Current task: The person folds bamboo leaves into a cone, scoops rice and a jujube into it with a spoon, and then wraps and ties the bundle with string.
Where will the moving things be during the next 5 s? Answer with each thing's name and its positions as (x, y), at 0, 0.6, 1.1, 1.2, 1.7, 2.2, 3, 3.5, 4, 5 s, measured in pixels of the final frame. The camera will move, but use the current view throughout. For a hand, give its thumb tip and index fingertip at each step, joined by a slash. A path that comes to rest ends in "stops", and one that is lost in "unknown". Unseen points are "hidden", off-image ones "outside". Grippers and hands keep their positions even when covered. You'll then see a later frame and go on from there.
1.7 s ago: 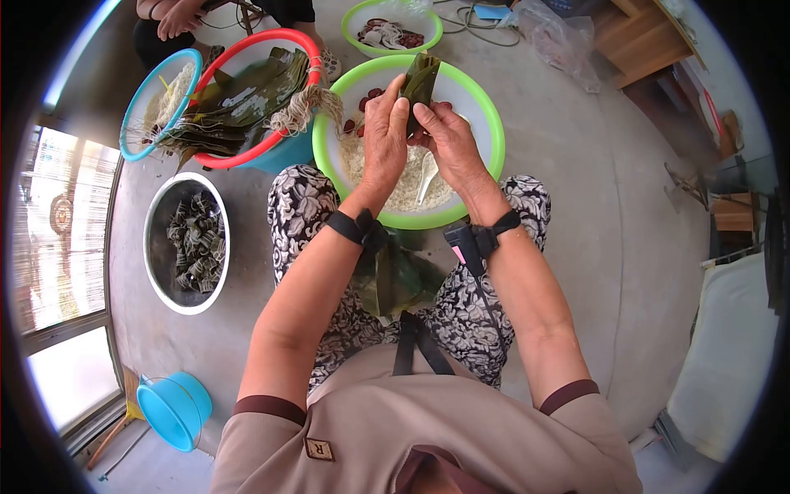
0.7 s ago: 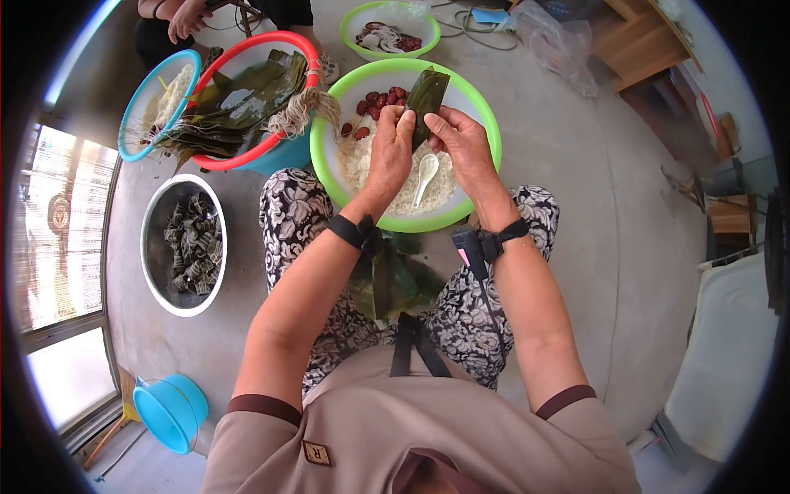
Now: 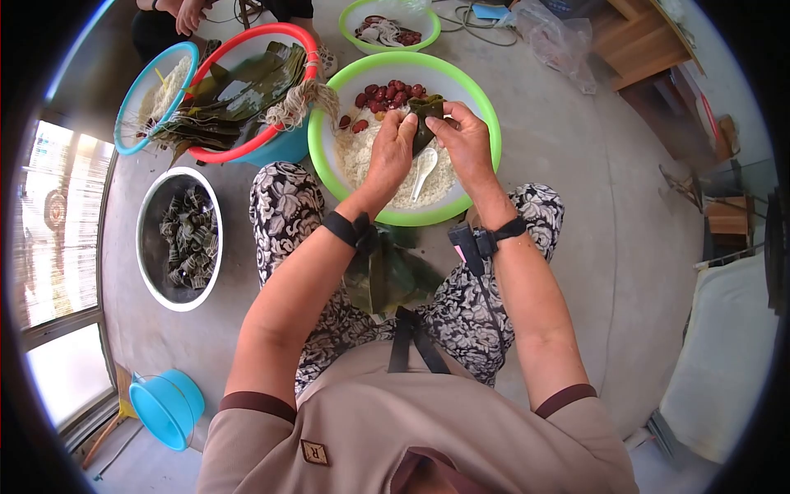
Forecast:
bamboo leaf rice dumpling: (423, 122) (430, 139) (416, 138) (416, 138) (419, 132) (419, 130) (421, 132) (395, 117) (394, 123) (382, 122)
left hand: (412, 116)/(411, 124) (418, 130)/(414, 130) (407, 125)/(419, 122) (403, 118)/(417, 122) (421, 130)/(418, 124) (421, 130)/(419, 134) (417, 131)/(409, 128) (400, 116)/(409, 111) (392, 120)/(405, 119) (362, 110)/(390, 116)
right hand: (429, 122)/(430, 115) (445, 114)/(438, 122) (422, 126)/(423, 123) (421, 128)/(423, 122) (432, 120)/(431, 114) (429, 126)/(424, 137) (432, 125)/(424, 133) (443, 111)/(435, 110) (400, 138)/(388, 136) (373, 107)/(365, 105)

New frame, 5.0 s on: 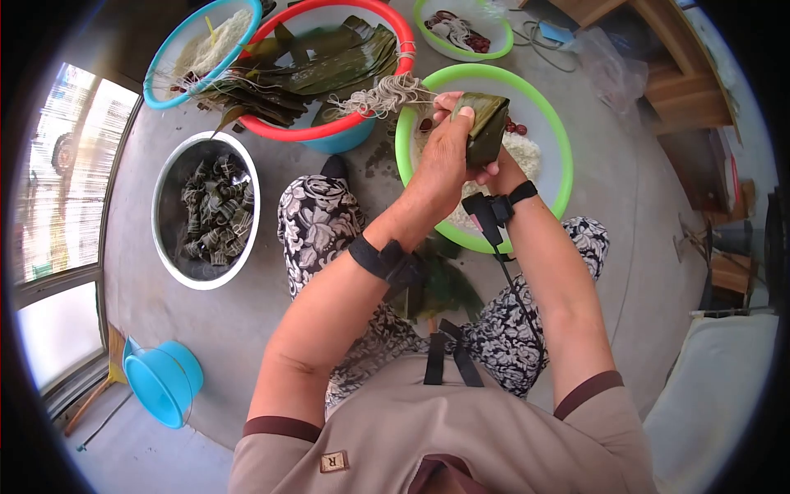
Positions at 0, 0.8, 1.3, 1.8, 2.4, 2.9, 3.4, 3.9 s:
bamboo leaf rice dumpling: (484, 128) (449, 118) (443, 121) (492, 158) (483, 153) (495, 157) (487, 153) (480, 145)
bundle of beige strings: (385, 95) (407, 93) (444, 122) (421, 125) (404, 84) stops
single beige string: hidden hidden hidden hidden hidden hidden (432, 69) (520, 79)
left hand: (465, 108)/(491, 122) (434, 103)/(456, 113) (425, 106)/(451, 114) (479, 141)/(499, 164) (467, 136)/(496, 156) (479, 140)/(503, 163) (472, 136)/(497, 158) (471, 134)/(490, 146)
right hand: (459, 105)/(447, 101) (562, 134)/(556, 139) (492, 130)/(494, 126) (441, 128)/(447, 123) (426, 51)/(422, 46) (451, 75)/(449, 72) (442, 67)/(443, 70) (519, 56)/(514, 57)

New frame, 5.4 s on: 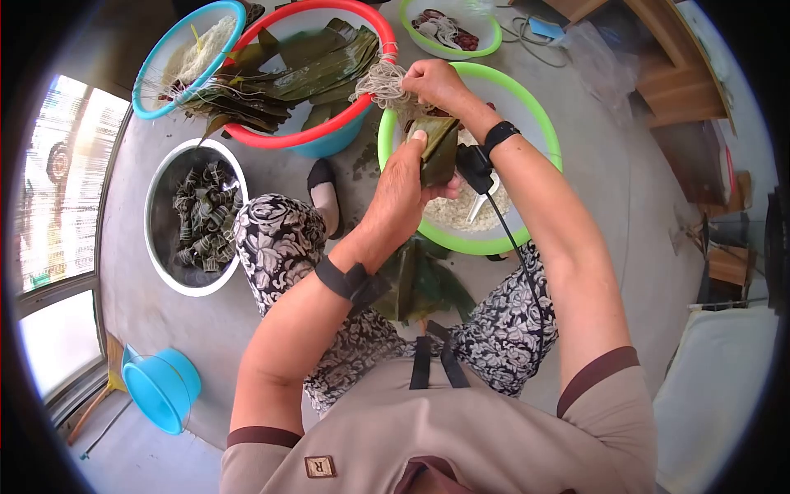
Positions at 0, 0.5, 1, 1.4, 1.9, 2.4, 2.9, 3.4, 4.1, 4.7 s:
bamboo leaf rice dumpling: (437, 148) (427, 146) (443, 154) (457, 158) (468, 164) (466, 162) (459, 156) (436, 145) (428, 98) (438, 88)
bundle of beige strings: (383, 83) (389, 87) (389, 86) (389, 86) (389, 86) (389, 86) (389, 86) (403, 83) (433, 110) (435, 111)
single beige string: hidden (409, 65) (416, 88) (420, 105) (425, 125) (444, 49) (528, 41) (550, 112) hidden hidden
left hand: (419, 135)/(453, 145) (406, 131)/(443, 140) (424, 137)/(455, 150) (440, 144)/(465, 163) (454, 149)/(475, 171) (454, 147)/(472, 160) (445, 137)/(465, 150) (435, 139)/(444, 142) (424, 84)/(435, 94) (426, 71)/(440, 80)
right hand: (396, 81)/(404, 85) (418, 71)/(422, 70) (419, 117)/(423, 120) (430, 118)/(432, 117) (437, 116)/(440, 116) (469, 36)/(463, 41) (577, 43)/(570, 41) (593, 121)/(595, 119) (475, 115)/(474, 110) (460, 114)/(460, 104)

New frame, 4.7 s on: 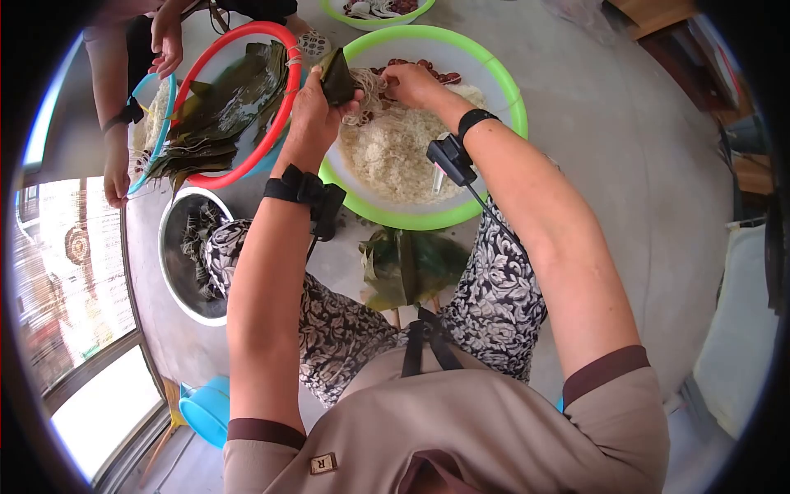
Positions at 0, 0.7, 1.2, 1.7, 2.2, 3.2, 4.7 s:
bamboo leaf rice dumpling: (336, 78) (217, 89) (337, 77) (350, 104) (386, 130) (354, 95) (338, 86)
bundle of beige strings: (367, 94) (279, 99) (281, 111) stops
single beige string: hidden (412, 62) (366, 111) (384, 86) (399, 127) (357, 83) (346, 74)
left hand: (314, 69)/(338, 69) (194, 90)/(215, 84) (342, 89)/(354, 59) (339, 82)/(360, 88) (393, 123)/(390, 132) (341, 85)/(362, 90) (332, 88)/(340, 83)
right hand: (386, 89)/(384, 79) (462, 51)/(464, 54) (380, 81)/(381, 86) (400, 77)/(404, 76) (407, 105)/(406, 99) (371, 89)/(371, 98) (379, 95)/(382, 99)

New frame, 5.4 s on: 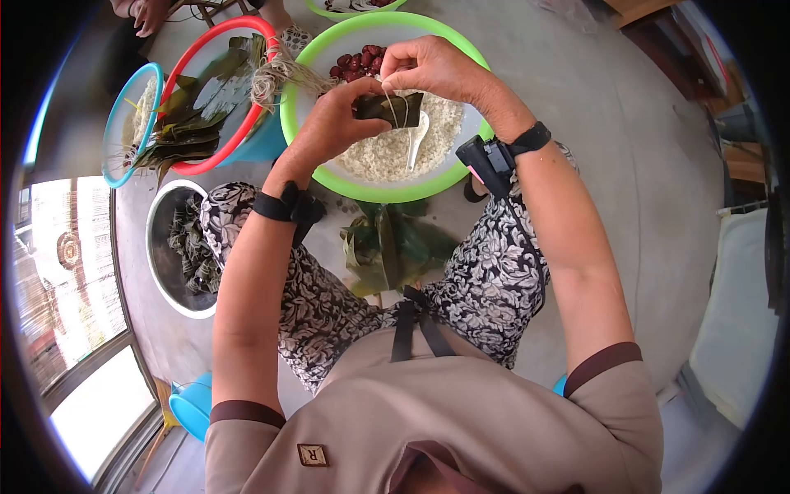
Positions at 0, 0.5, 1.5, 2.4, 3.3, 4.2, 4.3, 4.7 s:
bamboo leaf rice dumpling: (390, 110) (351, 53) (342, 54) (369, 54) (366, 98) (414, 99) (376, 56) (353, 60)
single beige string: (393, 107) (354, 48) (346, 51) (371, 50) (380, 100) (410, 99) (373, 58) (354, 62)
left hand: (381, 125)/(381, 96) (344, 63)/(352, 52) (333, 67)/(323, 63) (345, 72)/(355, 61) (367, 109)/(357, 83) (388, 117)/(388, 96) (356, 84)/(361, 71) (337, 73)/(336, 70)
right hand: (389, 85)/(390, 83) (374, 59)/(374, 61) (374, 82)/(379, 84) (384, 68)/(382, 74) (388, 90)/(388, 88) (400, 65)/(401, 70) (392, 68)/(391, 73) (381, 88)/(389, 89)

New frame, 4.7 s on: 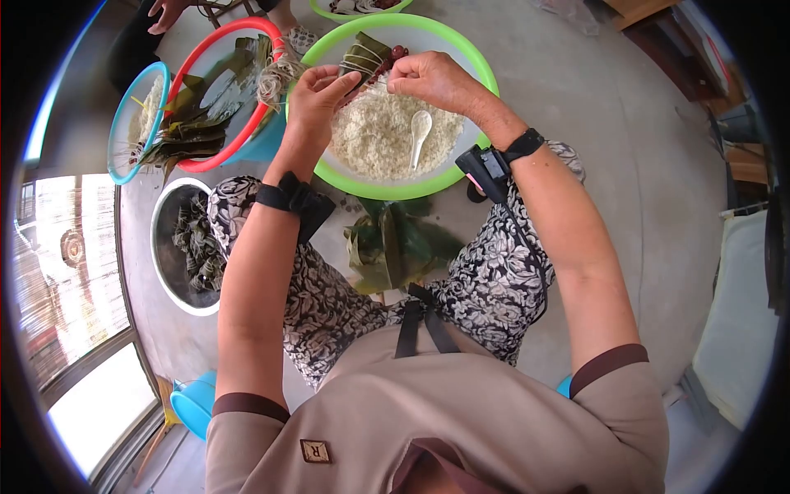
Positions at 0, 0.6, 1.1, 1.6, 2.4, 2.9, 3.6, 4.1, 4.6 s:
bamboo leaf rice dumpling: (363, 59) (390, 115) (380, 179) (386, 186) (393, 188) (397, 191) (394, 199) (395, 196) (402, 196)
single beige string: (364, 61) (396, 111) (387, 174) (393, 179) (401, 179) (383, 181) (375, 170) (385, 176) (398, 178)
left hand: (348, 71)/(347, 69) (381, 130)/(386, 103) (380, 197)/(373, 168) (392, 199)/(375, 177) (398, 199)/(378, 180) (398, 200)/(381, 181) (374, 171)/(375, 160) (388, 185)/(380, 173) (388, 190)/(388, 184)
right hand: (391, 87)/(398, 88) (394, 90)/(398, 99) (374, 152)/(375, 147) (387, 160)/(388, 156) (398, 164)/(402, 165) (385, 167)/(386, 167) (382, 182)/(381, 179) (386, 165)/(385, 171) (393, 158)/(393, 158)

